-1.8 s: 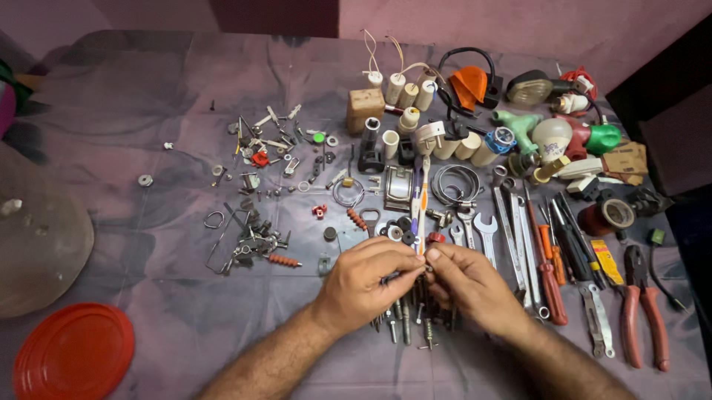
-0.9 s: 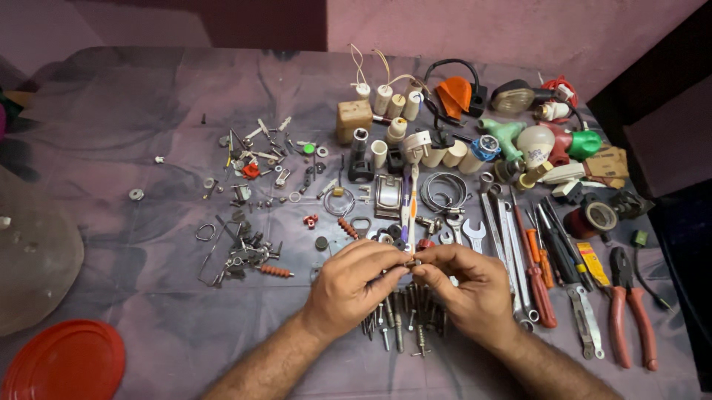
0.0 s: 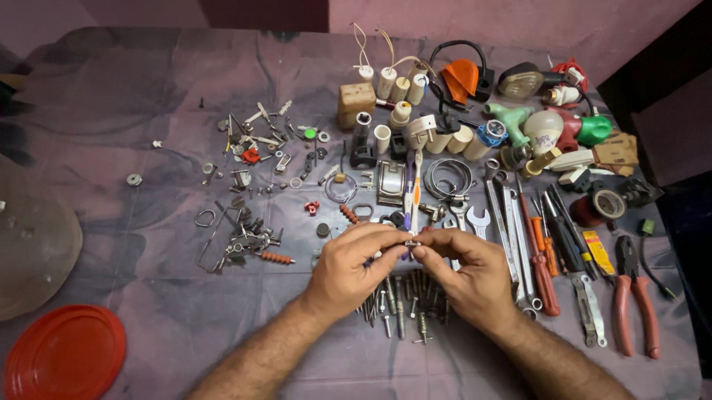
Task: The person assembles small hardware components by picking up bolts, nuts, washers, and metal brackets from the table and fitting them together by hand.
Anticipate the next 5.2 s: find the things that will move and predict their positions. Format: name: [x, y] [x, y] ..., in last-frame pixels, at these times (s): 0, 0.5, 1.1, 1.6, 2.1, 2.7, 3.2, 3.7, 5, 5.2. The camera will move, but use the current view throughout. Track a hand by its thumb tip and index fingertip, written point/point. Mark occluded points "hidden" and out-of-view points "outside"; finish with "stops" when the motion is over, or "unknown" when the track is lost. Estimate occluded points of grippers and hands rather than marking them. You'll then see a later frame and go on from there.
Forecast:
small thin screw: hidden hidden hidden hidden hidden hidden hidden [321, 224] [332, 283] [334, 286]
left hand: [400, 251]/[404, 234] [393, 247]/[401, 231] [363, 215]/[363, 207] [380, 239]/[376, 201] [363, 227]/[347, 192] [253, 162]/[241, 148] [275, 139]/[262, 134] [345, 218]/[342, 210] [328, 291]/[323, 284] [333, 293]/[327, 283]
right hand: [421, 253]/[419, 242] [414, 257]/[412, 245] [417, 258]/[418, 248] [400, 251]/[400, 211] [401, 251]/[401, 214] [401, 255]/[398, 227] [404, 252]/[402, 229] [418, 236]/[421, 217] [373, 306]/[374, 294] [365, 305]/[367, 292]

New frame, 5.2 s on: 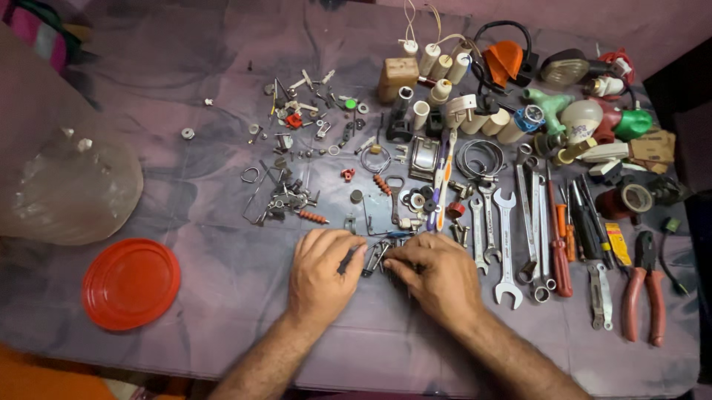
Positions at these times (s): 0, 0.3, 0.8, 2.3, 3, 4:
orange ribbed spring pin: [313, 218] [313, 218] [313, 218] [338, 192] [416, 168] [376, 183]
bunch of dark bolts and metal brackets: [288, 200] [288, 200] [288, 200] [305, 223] [303, 210] [303, 206]
left hand: [363, 249]/[358, 240] [347, 249]/[346, 232] [294, 225]/[276, 192] [322, 221]/[318, 211] [316, 207]/[311, 200] [308, 202]/[310, 199]
right hand: [391, 265]/[393, 254] [423, 235]/[420, 223] [413, 240]/[412, 229] [333, 203]/[330, 200] [420, 168]/[413, 156] [427, 159]/[425, 149]

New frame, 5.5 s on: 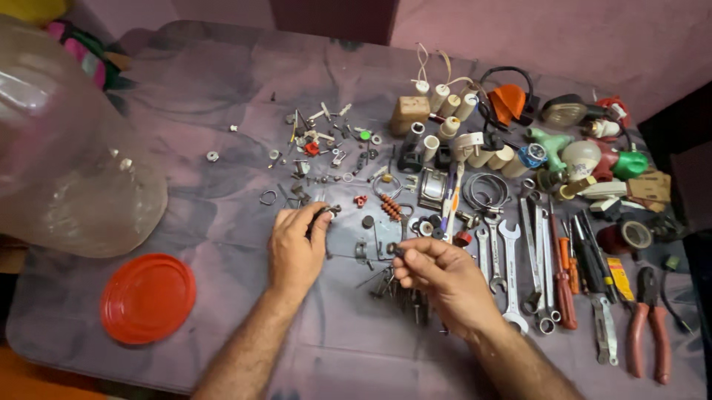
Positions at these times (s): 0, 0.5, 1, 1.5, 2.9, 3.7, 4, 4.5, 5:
dark bolt with nut and washer: [397, 251] [418, 252] [431, 240] stops
left hand: [327, 216]/[323, 205] [377, 250]/[370, 223] [425, 247]/[422, 231] [424, 240]/[426, 226] [421, 240]/[424, 228] [417, 241]/[423, 229] [415, 240]/[423, 228] stops
right hand: [412, 252]/[400, 249] [434, 261]/[432, 247] [446, 248]/[443, 237] [446, 242]/[437, 230] [442, 248]/[441, 236] [440, 244]/[430, 240] [439, 240]/[428, 234] [434, 248]/[429, 234] [432, 249]/[431, 235]

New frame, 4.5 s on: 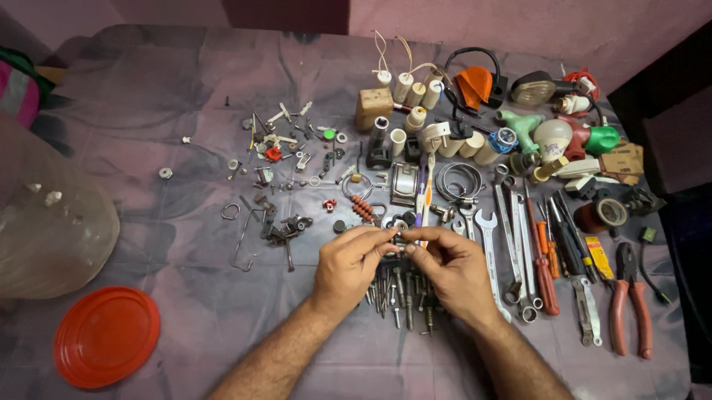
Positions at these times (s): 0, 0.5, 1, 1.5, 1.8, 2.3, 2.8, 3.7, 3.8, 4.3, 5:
left hand: [385, 243]/[393, 230] [383, 245]/[393, 232] [386, 243]/[392, 230] [387, 243]/[394, 230] [388, 239]/[391, 223] [396, 248]/[395, 231] [393, 244]/[399, 224] [391, 244]/[382, 237] [386, 238]/[377, 234] [358, 213]/[357, 202] [393, 237]/[399, 222]

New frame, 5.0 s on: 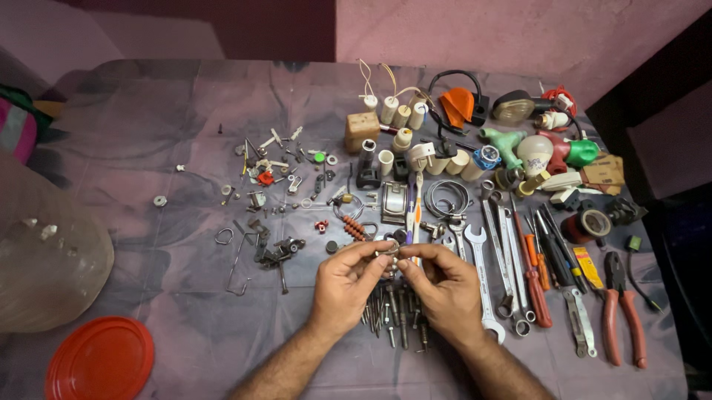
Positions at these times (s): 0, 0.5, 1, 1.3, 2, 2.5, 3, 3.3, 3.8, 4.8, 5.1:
dark bolt with nut and washer: [395, 254] [393, 256] [394, 259] [404, 258] [401, 260] [400, 264] [400, 265] [401, 270] [420, 285] hidden hidden
left hand: [384, 259]/[390, 243] [387, 261]/[391, 242] [389, 264]/[394, 247] [392, 268]/[397, 252] [393, 269]/[398, 251] [394, 272]/[401, 252] [391, 268]/[392, 259] [395, 272]/[394, 267] [389, 300]/[384, 289] [386, 341]/[393, 342] [391, 338]/[392, 339]
right hand: [402, 266]/[404, 252] [402, 268]/[404, 255] [405, 264]/[402, 259] [416, 255]/[402, 272] [407, 262]/[404, 280] [407, 272]/[408, 280] [407, 288]/[403, 260] [405, 296]/[403, 260] [426, 302]/[419, 271] [463, 281]/[450, 264] [463, 276]/[467, 262]

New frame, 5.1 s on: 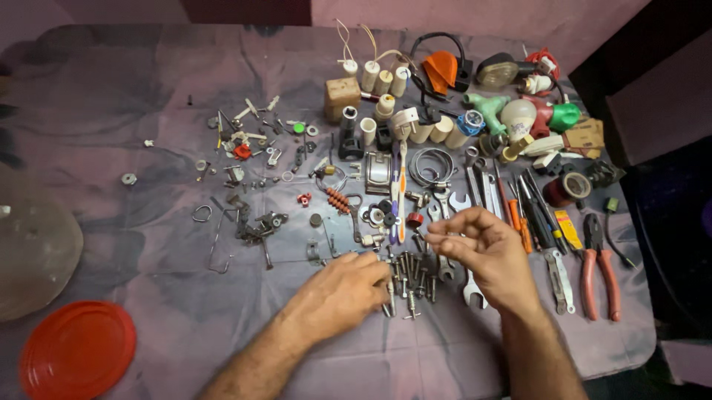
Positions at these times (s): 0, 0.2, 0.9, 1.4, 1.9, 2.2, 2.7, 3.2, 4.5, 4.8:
left hand: [379, 307]/[380, 307] [382, 310]/[384, 308] [369, 248]/[375, 236] [370, 247]/[375, 236] [369, 249]/[368, 239] [369, 248]/[368, 238] [369, 247]/[369, 238] [373, 251]/[372, 240] [378, 255]/[379, 244] [381, 254]/[375, 242]
right hand: [448, 243]/[452, 228] [463, 233]/[458, 229] [397, 248]/[400, 225] [391, 250]/[394, 227] [390, 252]/[392, 231] [387, 252]/[385, 236] [389, 249]/[389, 234] [393, 239]/[397, 245] [392, 249]/[397, 254] [393, 247]/[399, 255]

